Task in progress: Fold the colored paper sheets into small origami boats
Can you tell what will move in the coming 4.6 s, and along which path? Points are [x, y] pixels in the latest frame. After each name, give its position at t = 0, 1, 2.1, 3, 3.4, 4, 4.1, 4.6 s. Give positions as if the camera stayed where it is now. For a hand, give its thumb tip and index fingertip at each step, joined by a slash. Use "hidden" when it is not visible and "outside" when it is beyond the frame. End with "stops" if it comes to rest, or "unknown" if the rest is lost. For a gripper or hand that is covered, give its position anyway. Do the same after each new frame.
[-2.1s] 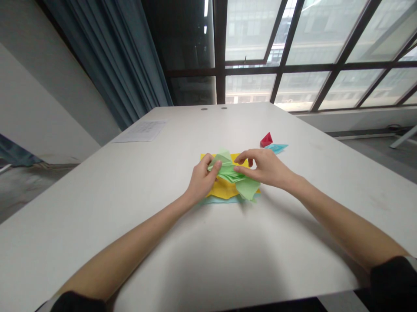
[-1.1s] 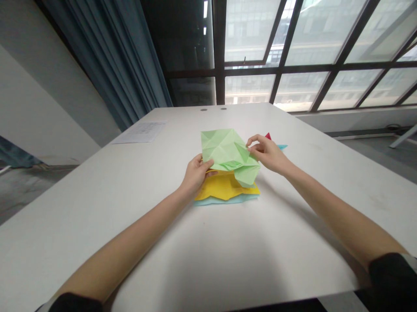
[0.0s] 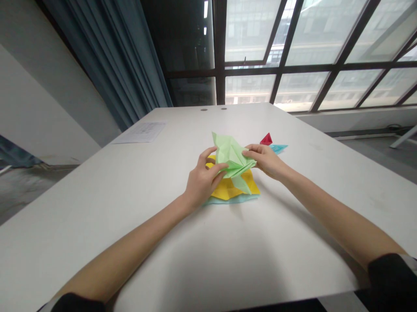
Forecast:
light green origami paper: [232, 159] [242, 171] [224, 181] [230, 183] stops
light blue origami paper: [278, 148] [278, 148] [278, 148] [271, 147] [261, 149] [239, 166] [238, 167] [246, 171]
left hand: [224, 171]/[226, 169] [208, 179]/[207, 179] [226, 195]/[221, 182] unknown
right hand: [241, 154]/[243, 156] [259, 148]/[260, 153] [235, 196]/[227, 174] [276, 148]/[269, 145] [267, 149]/[260, 147] [240, 170]/[233, 170] [239, 172]/[234, 172] [238, 172]/[238, 170]

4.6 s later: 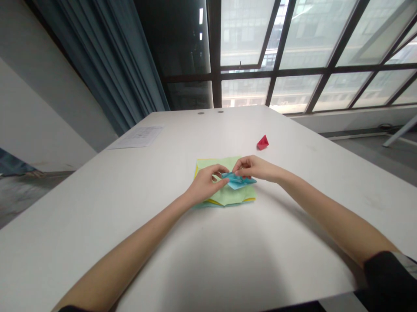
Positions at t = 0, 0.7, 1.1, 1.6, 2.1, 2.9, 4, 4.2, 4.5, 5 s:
light blue origami paper: [237, 180] [232, 176] [227, 172] [219, 167] [217, 162] [233, 179] [225, 157] [226, 159] [228, 165] [222, 162]
left hand: [229, 180]/[229, 175] [223, 175]/[220, 182] [222, 165]/[216, 181] [211, 162]/[209, 174] [199, 154]/[202, 160] [226, 168]/[223, 163] [214, 167]/[211, 162] [214, 166]/[211, 160] [217, 167]/[212, 160] [207, 164]/[206, 162]
right hand: [235, 176]/[235, 174] [234, 170]/[231, 152] [233, 179]/[233, 173] [232, 170]/[232, 172] [234, 176]/[238, 176] [234, 173]/[229, 170] [243, 153]/[241, 147] [242, 152]/[237, 157] [236, 163]/[235, 163] [245, 157]/[244, 161]

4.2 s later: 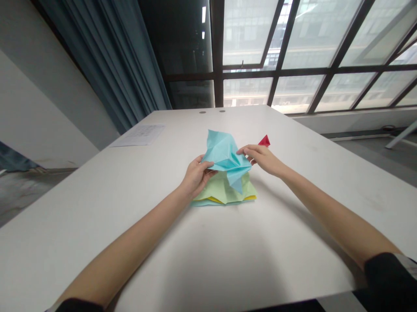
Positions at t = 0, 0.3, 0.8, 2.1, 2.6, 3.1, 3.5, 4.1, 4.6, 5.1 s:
light blue origami paper: [227, 157] [229, 162] [223, 161] [235, 162] [233, 162] [222, 174] [225, 180] stops
red origami paper: [265, 141] [265, 141] [265, 141] [265, 141] [265, 141] [265, 141] [265, 141] [265, 141] [259, 145] [247, 147]
left hand: [216, 164]/[212, 158] [218, 165]/[214, 157] [208, 162]/[207, 159] [228, 171]/[220, 173] [208, 162]/[207, 163] [190, 152]/[188, 151] [225, 188]/[222, 174] [224, 195]/[225, 178] unknown
right hand: [244, 150]/[238, 155] [237, 161]/[237, 161] [247, 155]/[245, 159] [242, 149]/[247, 153] [247, 148]/[252, 153] [244, 165]/[244, 156] [242, 178]/[239, 171] [244, 193]/[240, 172] [257, 148]/[259, 141] [251, 149]/[251, 149]

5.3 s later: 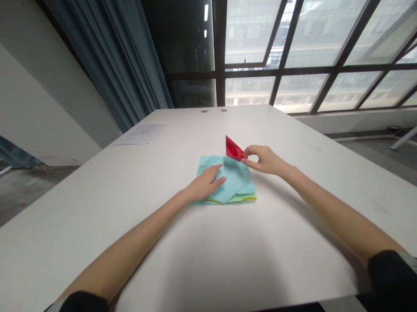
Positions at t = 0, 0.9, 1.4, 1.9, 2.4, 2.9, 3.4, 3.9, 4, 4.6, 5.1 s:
red origami paper: [234, 150] [234, 171] [242, 173] [231, 167] [225, 165] [220, 165] [230, 170] [236, 166] [235, 164] [234, 158] [230, 160]
left hand: [226, 178]/[224, 165] [231, 172]/[230, 163] [232, 177]/[231, 180] [223, 163]/[225, 172] [218, 162]/[222, 165] [212, 160]/[214, 162] [222, 160]/[225, 165] [233, 171]/[231, 164] [230, 168]/[229, 163] [217, 162]/[220, 160] [217, 161]/[216, 160]
right hand: [244, 161]/[244, 161] [239, 172]/[239, 173] [238, 160]/[240, 159] [238, 173]/[235, 155] [237, 165]/[238, 167] [237, 176]/[234, 178] [240, 171]/[231, 168] [240, 166]/[236, 166] [240, 164]/[237, 165] [245, 152]/[247, 148] [240, 160]/[244, 163]

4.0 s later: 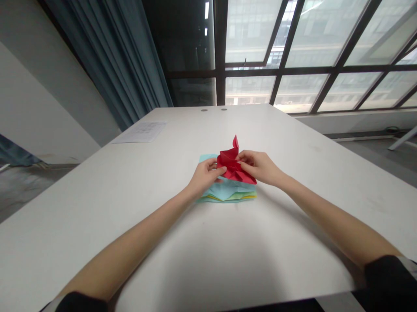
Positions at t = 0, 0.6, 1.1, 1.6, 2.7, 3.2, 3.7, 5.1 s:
red origami paper: [234, 166] [233, 157] [228, 160] [225, 161] [245, 156] [244, 157] [238, 162] [222, 168]
left hand: [229, 168]/[228, 163] [216, 162]/[219, 160] [216, 161]/[215, 160] [205, 158]/[206, 157] [222, 170]/[217, 162] [220, 171]/[221, 172] [221, 171]/[221, 173] [197, 154]/[196, 153]
right hand: [239, 164]/[236, 165] [244, 153]/[246, 148] [239, 160]/[243, 163] [245, 165]/[246, 163] [255, 142]/[254, 145] [253, 145]/[253, 148] [249, 146]/[248, 149] [245, 160]/[243, 158]

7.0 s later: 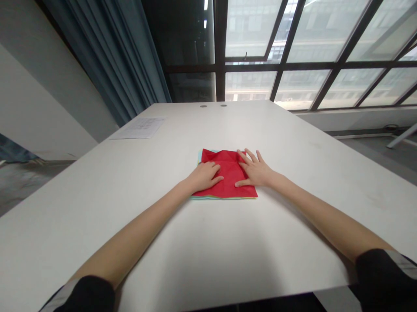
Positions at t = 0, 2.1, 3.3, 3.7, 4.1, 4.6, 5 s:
light blue origami paper: [200, 157] [167, 176] stops
red origami paper: [228, 174] [147, 166] stops
yellow paper sheet: [251, 198] [159, 187] stops
pale blue paper sheet: [206, 198] [151, 189] [115, 191] stops
left hand: [224, 179]/[220, 175] [159, 172]/[159, 159] [222, 177]/[219, 163] unknown

